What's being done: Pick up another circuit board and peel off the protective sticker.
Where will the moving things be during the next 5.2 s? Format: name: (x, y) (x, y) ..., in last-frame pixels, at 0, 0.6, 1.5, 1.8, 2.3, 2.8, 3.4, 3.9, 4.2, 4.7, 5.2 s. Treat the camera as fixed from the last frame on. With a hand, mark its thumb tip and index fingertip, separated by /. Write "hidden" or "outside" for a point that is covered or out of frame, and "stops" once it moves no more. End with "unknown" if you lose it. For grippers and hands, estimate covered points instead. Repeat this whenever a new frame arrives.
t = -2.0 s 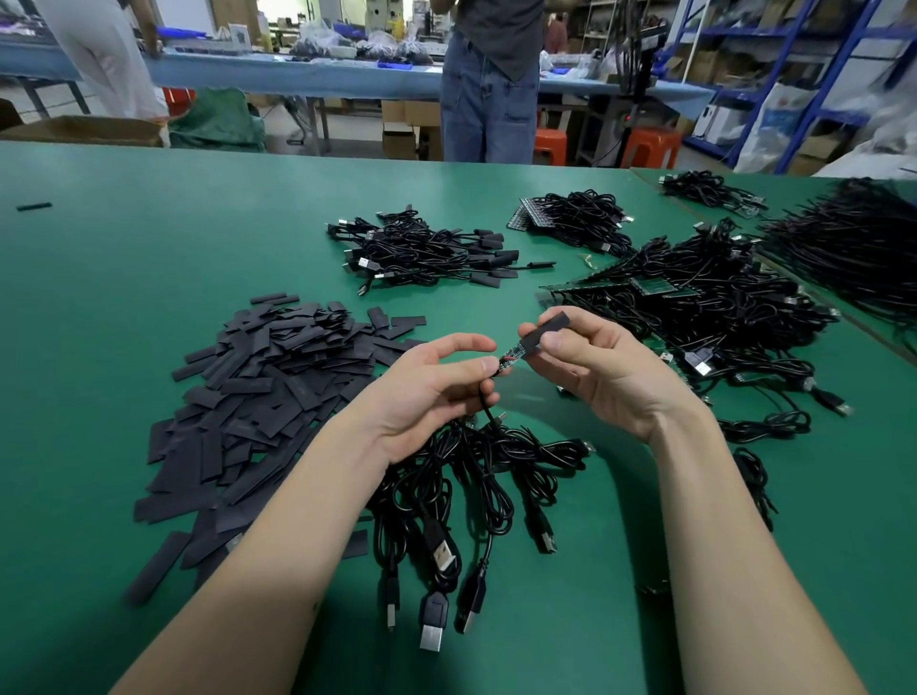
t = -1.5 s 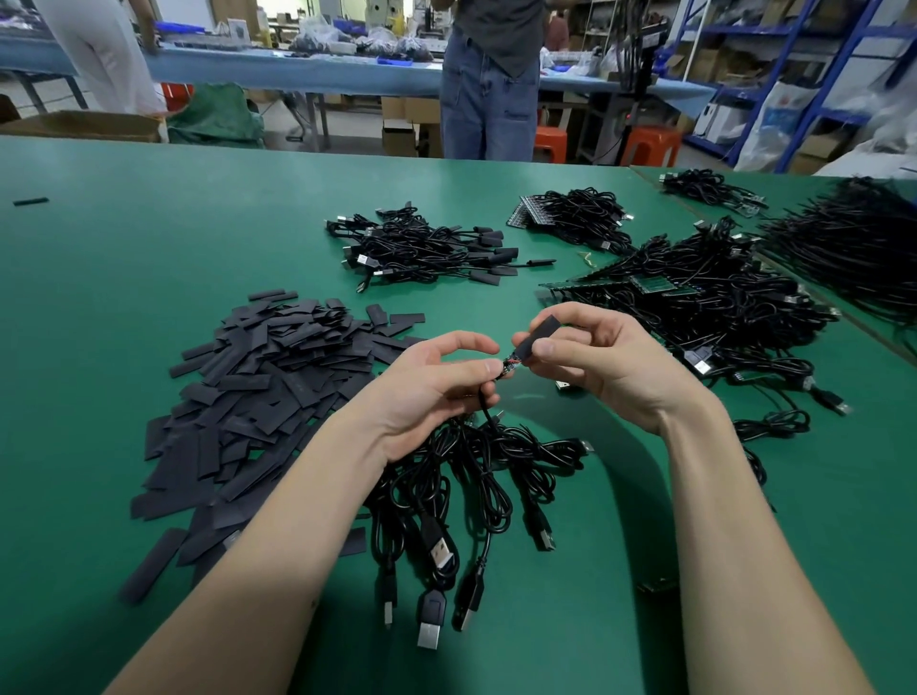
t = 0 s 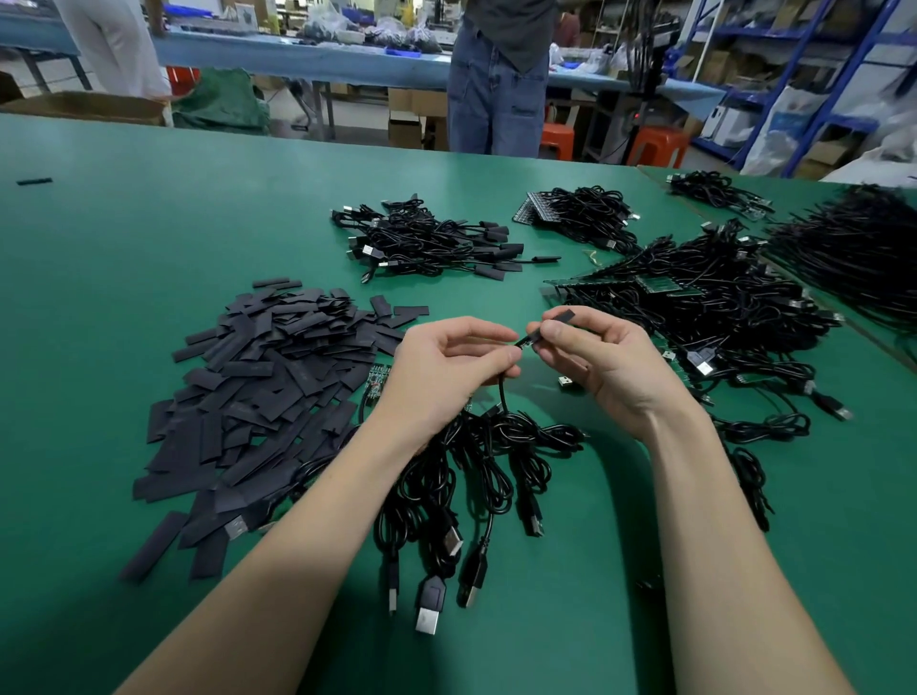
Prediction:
flat black sleeve: (552, 325) (545, 332) (538, 335) (533, 332) (517, 321) (510, 323) (504, 302) (651, 210) (650, 276) (609, 317) (581, 316)
coiled black USB cable with small circuit board: (523, 456) (525, 456) (523, 455) (524, 456) (523, 452) (522, 450) (522, 444) (553, 328) (529, 313) (495, 335) (461, 313)
left hand: (516, 358)/(516, 346) (515, 360)/(516, 359) (519, 367)/(504, 350) (518, 361)/(502, 348) (511, 353)/(498, 344) (510, 354)/(495, 343) (509, 337)/(495, 327) (536, 380)/(527, 381) (525, 320)/(477, 303) (464, 330)/(448, 319) (451, 317)/(455, 302)
right hand: (548, 331)/(544, 319) (539, 335)/(535, 328) (533, 343)/(523, 338) (526, 339)/(516, 327) (514, 318)/(519, 295) (510, 317)/(511, 294) (496, 397)/(499, 396) (578, 283)/(580, 288) (561, 299)/(559, 301) (549, 312)/(538, 317) (527, 311)/(522, 318)

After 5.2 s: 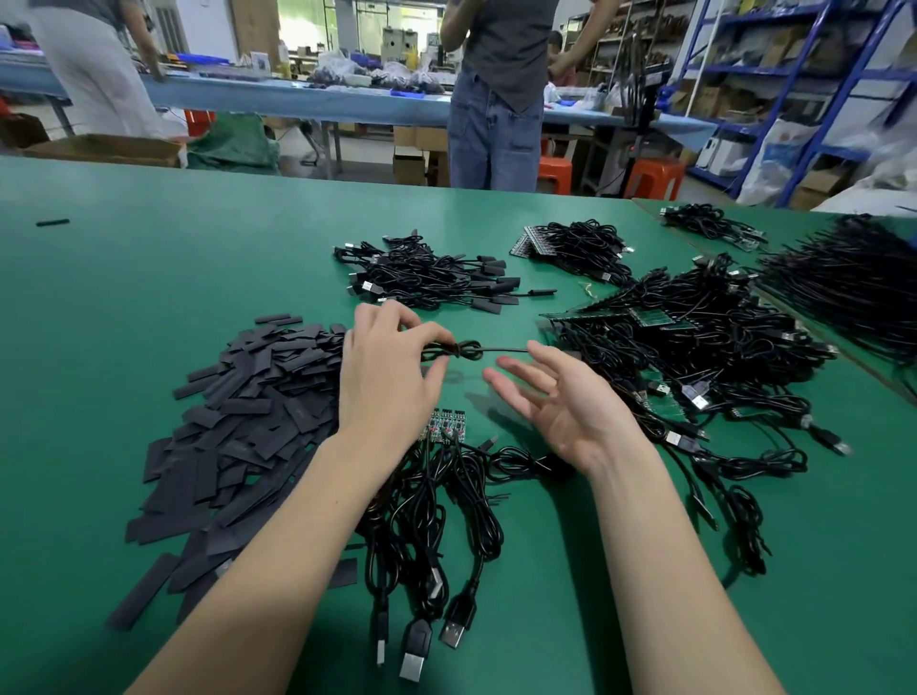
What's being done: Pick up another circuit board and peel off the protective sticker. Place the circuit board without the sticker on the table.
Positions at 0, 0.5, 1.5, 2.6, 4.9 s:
flat black sleeve: (573, 353) (500, 299) hidden hidden hidden
coiled black USB cable with small circuit board: (456, 350) (445, 298) hidden hidden hidden
circuit board strip with attached black cables: (415, 513) (415, 513) (404, 519) (396, 542) (404, 553)
coiled black USB cable with small circuit board: (481, 522) (481, 522) (481, 516) (464, 529) (505, 475)
left hand: (446, 354)/(450, 340) (426, 312)/(429, 299) (451, 366)/(435, 400) (445, 323)/(416, 399) (482, 401)/(486, 388)
right hand: (520, 348)/(515, 354) (506, 353)/(496, 359) (457, 407)/(459, 407) (448, 404)/(445, 395) (407, 332)/(391, 326)

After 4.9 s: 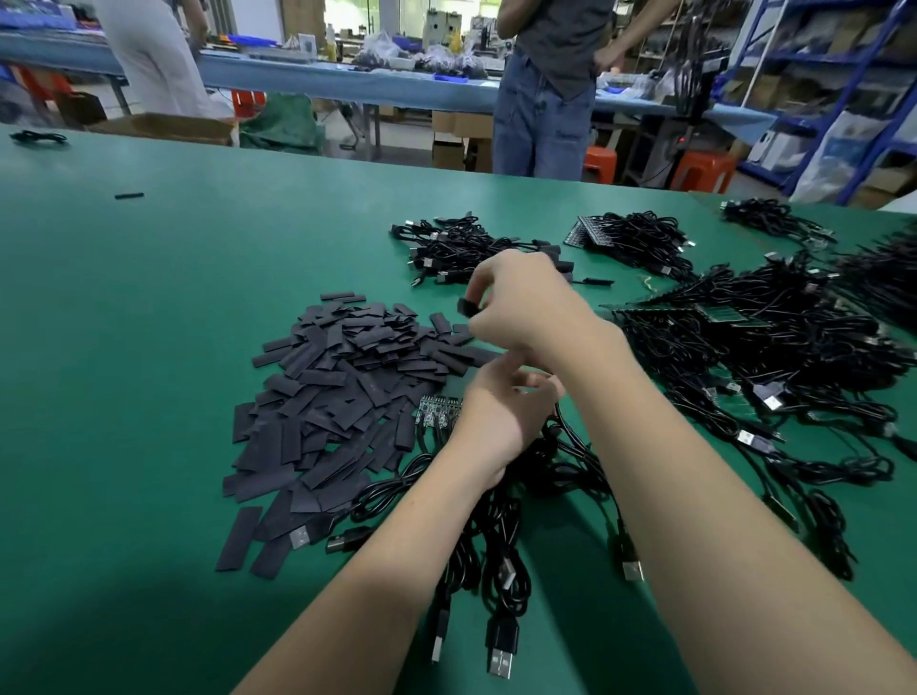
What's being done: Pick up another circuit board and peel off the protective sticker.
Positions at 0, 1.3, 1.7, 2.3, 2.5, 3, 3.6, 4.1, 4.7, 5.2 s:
coiled black USB cable with small circuit board: (573, 461) (568, 451) (573, 468) (545, 460) (548, 458) (549, 462) (555, 467) (548, 452) (544, 448) (541, 444)
flat black sleeve: (468, 307) (591, 321) (618, 352) (588, 354) (600, 351) (599, 348) (598, 358) (591, 349) (579, 348) (572, 341)
left hand: (550, 387)/(556, 374) (553, 375)/(560, 366) (571, 399)/(586, 389) (562, 384)/(555, 366) (574, 379)/(564, 380) (575, 386)/(573, 382) (583, 386)/(557, 372) (572, 377)/(564, 370) (562, 372)/(554, 367) (556, 369)/(548, 365)
right hand: (482, 314)/(464, 307) (587, 330)/(584, 314) (625, 368)/(600, 347) (592, 369)/(577, 349) (599, 361)/(589, 343) (597, 353)/(583, 345) (596, 369)/(581, 360) (586, 353)/(573, 354) (568, 357)/(567, 352) (565, 336)/(571, 309)

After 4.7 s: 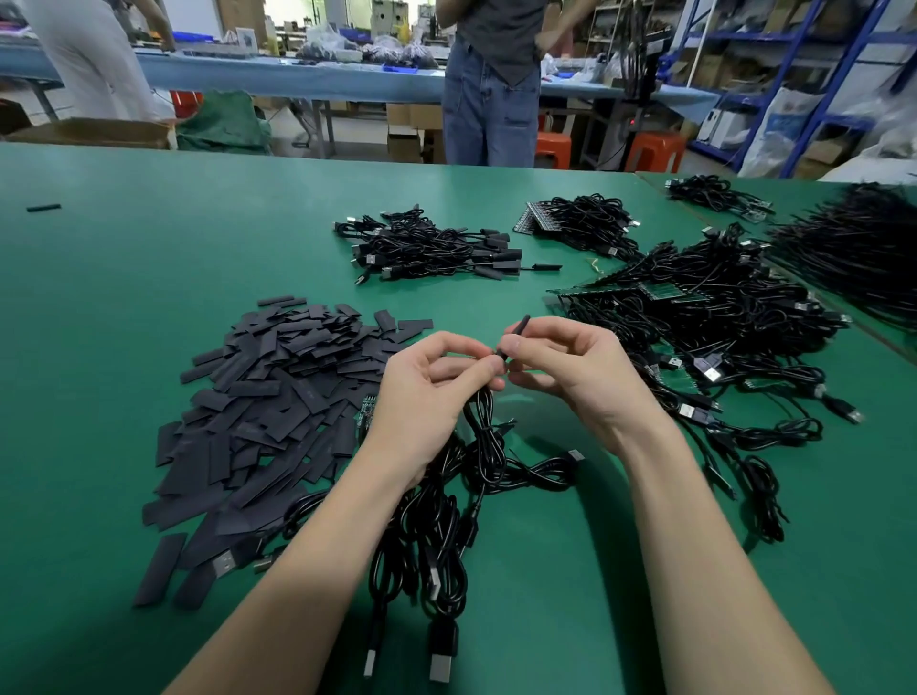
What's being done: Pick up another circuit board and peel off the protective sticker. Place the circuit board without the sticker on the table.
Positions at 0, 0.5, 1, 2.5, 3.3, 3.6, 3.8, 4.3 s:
circuit board strip with attached black cables: (427, 530) (427, 530) (427, 530) (427, 530) (427, 530) (427, 530) (427, 530) (415, 497)
coiled black USB cable with small circuit board: (486, 441) (484, 437) (485, 436) (503, 363) (448, 246) hidden hidden hidden
flat black sleeve: (513, 337) (506, 330) (503, 338) (557, 300) (485, 280) stops
left hand: (499, 363)/(491, 358) (494, 360)/(486, 356) (495, 362)/(487, 358) (522, 377)/(494, 352) (454, 261)/(436, 235) (470, 300)/(464, 313) (438, 329)/(442, 362) (427, 314)/(429, 381)
right hand: (503, 347)/(504, 341) (499, 325)/(504, 297) (501, 325)/(502, 301) (549, 293)/(563, 282) (523, 323)/(483, 354) (493, 344)/(478, 365) (468, 365)/(459, 380) (442, 387)/(437, 360)

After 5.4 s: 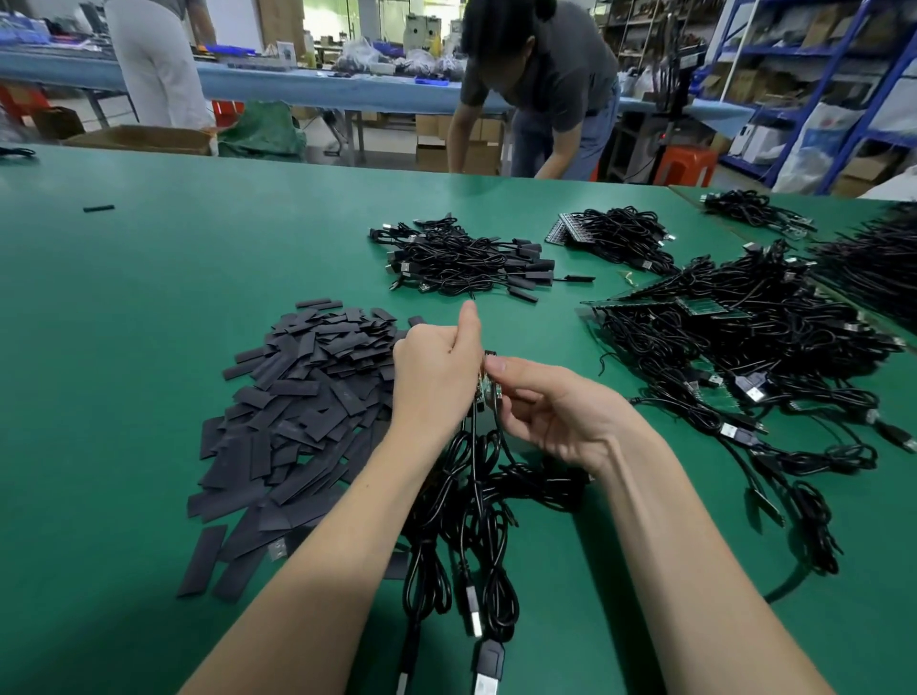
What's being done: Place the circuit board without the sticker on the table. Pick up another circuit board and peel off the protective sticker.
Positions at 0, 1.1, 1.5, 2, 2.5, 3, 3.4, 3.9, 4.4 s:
circuit board strip with attached black cables: (451, 502) (473, 523) stops
coiled black USB cable with small circuit board: (539, 481) (566, 462) (522, 477) (566, 459) (563, 460) (558, 459) (558, 460) (556, 469) (551, 477)
flat black sleeve: hidden hidden (413, 327) (530, 283) (564, 324) (567, 321) (558, 325) (566, 341) (554, 354)
left hand: (469, 303)/(456, 378) (533, 384)/(532, 374) (499, 389)/(513, 370) (525, 379)/(524, 365) (525, 379)/(527, 366) (519, 377)/(524, 366) (518, 381)/(525, 370) (527, 388)/(535, 376) (528, 386)/(522, 367)
right hand: (483, 369)/(483, 369) (471, 326)/(466, 331) (436, 340)/(422, 331) (525, 293)/(536, 274) (560, 329)/(557, 314) (562, 328)/(560, 310) (555, 333)/(551, 314) (565, 348)/(555, 328) (550, 364)/(544, 345)

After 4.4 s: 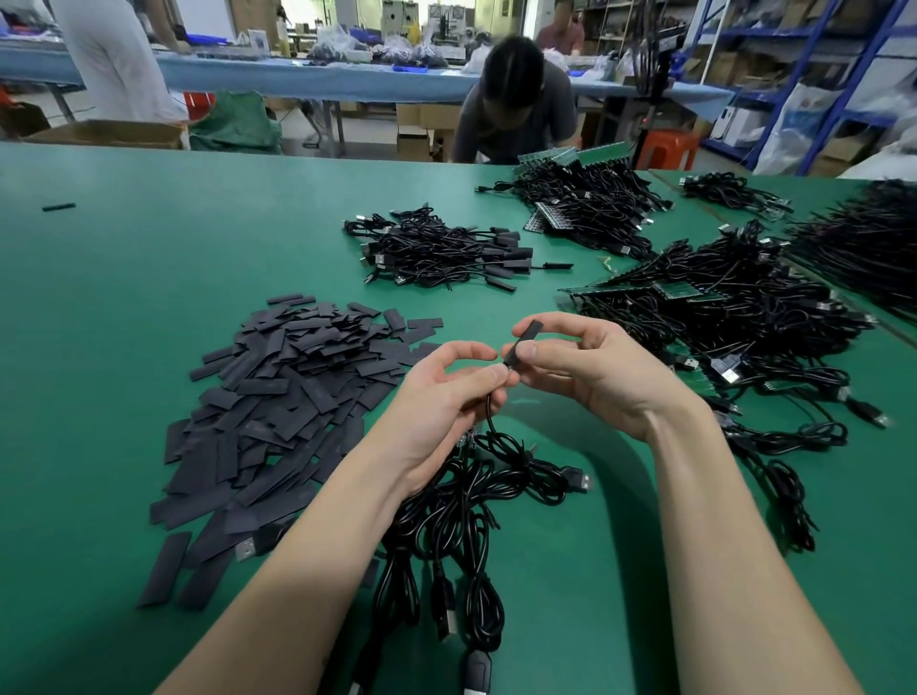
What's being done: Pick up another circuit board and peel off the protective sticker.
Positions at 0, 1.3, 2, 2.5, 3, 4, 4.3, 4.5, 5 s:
coiled black USB cable with small circuit board: (524, 467) (515, 459) (513, 449) (512, 449) (512, 451) (511, 448) (517, 412) (507, 399) (478, 265)
flat black sleeve: (523, 342) (531, 331) (511, 331) (519, 332) (510, 327) (512, 331) (540, 313) (551, 307) hidden
left hand: (501, 375)/(493, 357) (506, 374)/(506, 368) (500, 364)/(491, 357) (507, 363)/(482, 357) (501, 364)/(479, 358) (504, 359)/(481, 354) (540, 380)/(519, 371) (526, 391)/(498, 354) (495, 253)/(473, 239)
right hand: (520, 353)/(514, 333) (527, 341)/(518, 331) (502, 343)/(502, 316) (514, 342)/(504, 342) (501, 348)/(498, 333) (510, 324)/(507, 304) (538, 298)/(546, 283) (550, 293)/(560, 278) (589, 316)/(579, 321)

